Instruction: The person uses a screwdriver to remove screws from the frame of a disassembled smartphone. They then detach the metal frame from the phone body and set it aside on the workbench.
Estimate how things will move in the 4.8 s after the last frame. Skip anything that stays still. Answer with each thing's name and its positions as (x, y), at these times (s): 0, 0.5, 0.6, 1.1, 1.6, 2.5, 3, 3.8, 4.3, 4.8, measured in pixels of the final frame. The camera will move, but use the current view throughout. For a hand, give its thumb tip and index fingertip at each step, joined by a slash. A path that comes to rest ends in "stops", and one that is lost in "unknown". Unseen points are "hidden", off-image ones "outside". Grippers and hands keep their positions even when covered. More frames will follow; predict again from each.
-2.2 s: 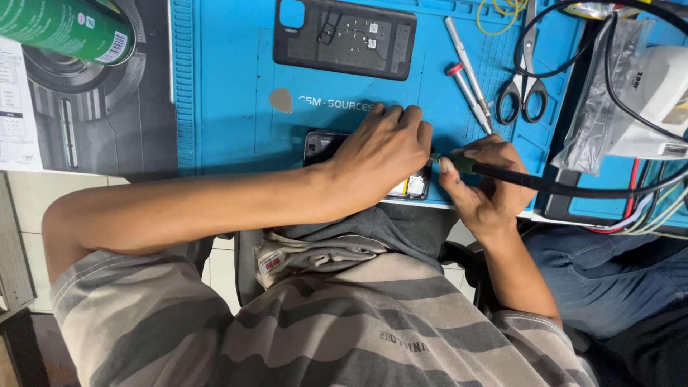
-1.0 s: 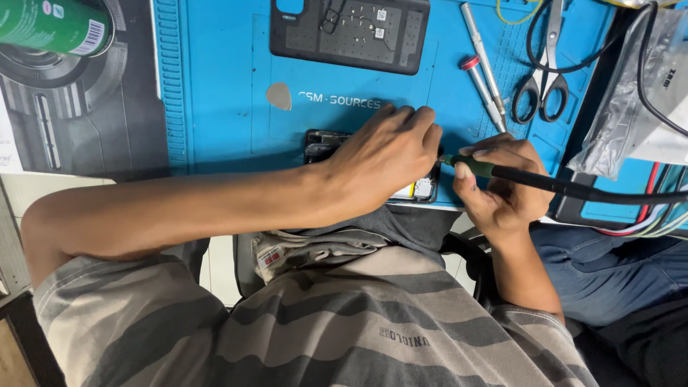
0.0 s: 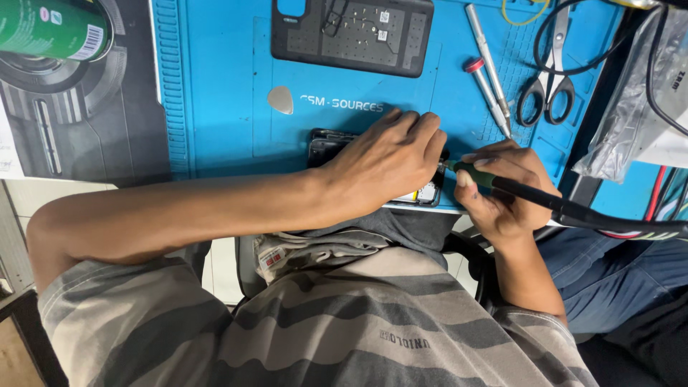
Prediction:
soldering iron with green grip: (501, 184) (506, 170) (505, 168) (507, 176) (506, 179) (507, 179) (508, 178) (506, 183) (507, 182) (510, 176)
left hand: (409, 156)/(415, 143) (406, 158)/(417, 141) (409, 157)/(418, 140) (404, 156)/(419, 137) (408, 155)/(421, 136) (403, 159)/(419, 143) (402, 157)/(418, 141) (408, 152)/(413, 141) (411, 158)/(413, 145) (407, 157)/(397, 145)
right hand: (455, 170)/(484, 161) (460, 160)/(491, 151) (461, 160)/(492, 151) (460, 165)/(496, 162) (458, 167)/(495, 164) (460, 166)/(495, 164) (461, 165)/(498, 163) (458, 166)/(497, 164) (460, 167)/(503, 168) (464, 164)/(498, 162)

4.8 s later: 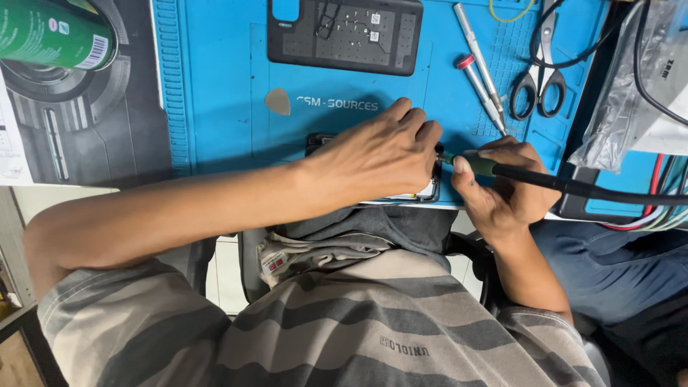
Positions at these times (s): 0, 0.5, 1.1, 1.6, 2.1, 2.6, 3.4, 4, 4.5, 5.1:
left hand: (400, 155)/(389, 144) (408, 156)/(399, 148) (403, 150)/(395, 142) (404, 158)/(396, 147) (405, 157)/(396, 149) (403, 151)/(396, 143) (400, 153)/(401, 145) (403, 151)/(401, 143) (401, 155)/(404, 145) (408, 164)/(407, 154)
right hand: (456, 160)/(489, 157) (457, 161)/(492, 157) (454, 157)/(485, 151) (452, 161)/(481, 151) (451, 162)/(481, 152) (448, 157)/(483, 151) (445, 162)/(484, 152) (444, 155)/(483, 152) (443, 154)/(479, 149) (452, 153)/(480, 154)

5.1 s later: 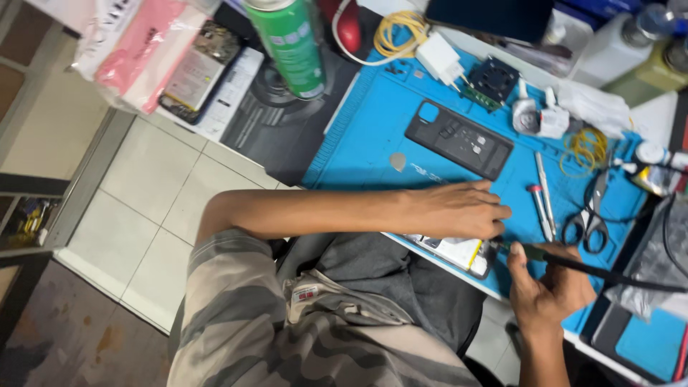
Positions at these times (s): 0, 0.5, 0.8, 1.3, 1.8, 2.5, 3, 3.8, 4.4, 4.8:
soldering iron with green grip: (548, 257) (562, 244) (566, 243) (566, 243) (567, 244) (568, 245) (569, 242) (566, 232) (545, 256) (546, 263)
disassembled smartphone: (450, 239) (453, 237) (453, 236) (457, 237) (457, 240) (461, 236) (463, 231) (456, 228) (447, 235) (449, 234)
left hand: (477, 236)/(478, 229) (493, 239)/(487, 228) (491, 240)/(479, 226) (494, 237)/(483, 226) (502, 241)/(491, 229) (493, 268)/(503, 226) (471, 273)/(506, 223) (470, 265)/(498, 221) (464, 272)/(482, 222) (460, 271)/(483, 224)
right hand: (515, 240)/(536, 249) (532, 241)/(542, 250) (537, 244)/(550, 251) (537, 241)/(547, 250) (537, 242)/(546, 251) (541, 243)/(553, 252) (538, 239)/(550, 248) (535, 230)/(552, 236) (509, 241)/(536, 243) (511, 246)/(537, 248)

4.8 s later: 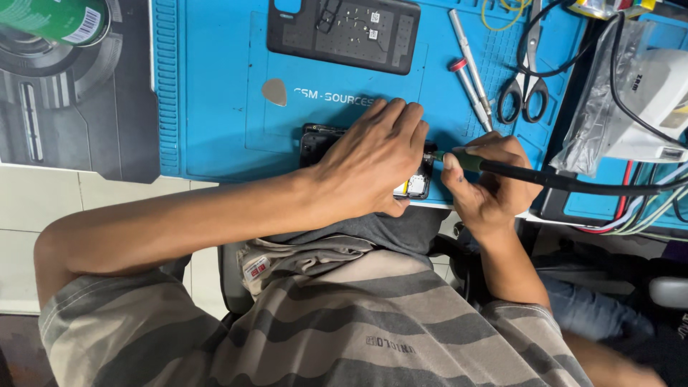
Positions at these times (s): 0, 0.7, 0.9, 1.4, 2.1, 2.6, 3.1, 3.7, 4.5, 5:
soldering iron with green grip: (488, 167) (490, 176) (490, 177) (485, 182) (483, 183) (477, 192) (535, 182) (536, 120) (503, 84) (505, 81)
disassembled smartphone: (365, 162) (365, 150) stops
left hand: (392, 202)/(403, 136) (390, 194)/(404, 127) (389, 194)/(400, 130) (389, 172)/(403, 132) (389, 165)/(397, 139) (386, 176)/(397, 137) (386, 178)/(398, 133) (388, 183)/(401, 131) (395, 183)/(411, 131) (407, 157)/(407, 137)
right hand: (442, 157)/(474, 149) (451, 155)/(475, 155) (450, 156)/(476, 154) (444, 161)/(473, 156) (441, 161)/(470, 158) (437, 164)/(468, 166) (502, 167)/(524, 163) (500, 112)/(509, 114) (474, 85)/(481, 93) (473, 83)/(480, 89)

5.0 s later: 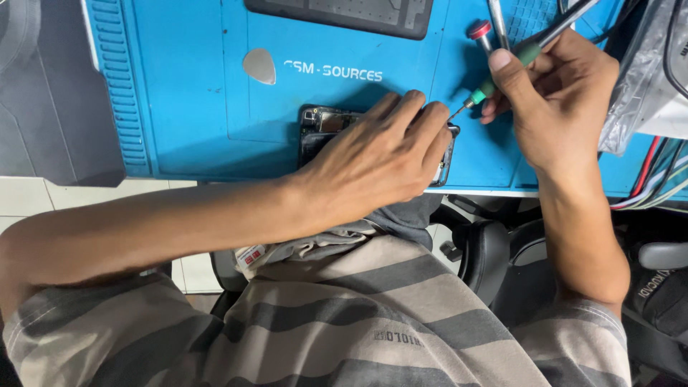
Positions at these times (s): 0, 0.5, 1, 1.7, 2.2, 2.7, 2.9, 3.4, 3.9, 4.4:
soldering iron with green grip: (536, 47) (523, 192) (519, 184) (522, 173) (513, 179) (513, 176) (513, 178) (513, 177) (509, 181) (511, 183)
left hand: (422, 149)/(421, 126) (404, 140)/(411, 115) (402, 142)/(413, 111) (402, 153)/(407, 121) (396, 165)/(413, 117) (396, 164)/(416, 116) (396, 166)/(416, 115) (397, 167)/(417, 111) (399, 166)/(419, 110) (401, 172)/(421, 110)
right hand: (497, 53)/(505, 59) (478, 178)/(507, 163) (475, 170)/(505, 161) (474, 147)/(500, 148) (465, 151)/(494, 150) (465, 148)/(491, 149) (468, 148)/(494, 148) (469, 146)/(493, 146) (469, 151)/(491, 151) (471, 148)/(492, 152)

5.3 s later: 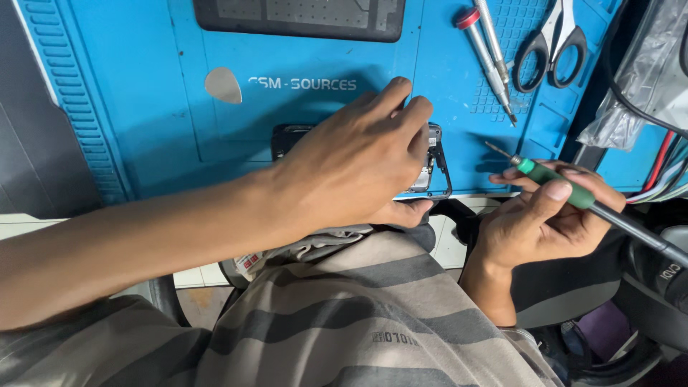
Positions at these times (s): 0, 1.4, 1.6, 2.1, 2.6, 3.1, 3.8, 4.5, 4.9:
soldering iron with green grip: (589, 202) (551, 160) (545, 160) (544, 152) (538, 139) (523, 159) (603, 164) (578, 169) (568, 182)
disassembled smartphone: (359, 161) (360, 155) (358, 156) (359, 153) (367, 136) (358, 161) (354, 161) (352, 163) (364, 183)
left hand: (419, 215)/(389, 137) (403, 201)/(436, 101) (402, 193)/(443, 96) (402, 194)/(493, 69) (407, 182)/(524, 44) (424, 201)/(491, 63) (399, 208)/(470, 77) (405, 166)/(421, 136) (418, 223)/(431, 194)
right hand: (565, 177)/(572, 173) (496, 149)/(514, 143) (492, 150)/(514, 139) (485, 144)/(509, 134) (476, 135)/(502, 120) (470, 146)/(494, 134) (569, 157)/(578, 142) (544, 155)/(562, 144) (544, 181)/(552, 167)

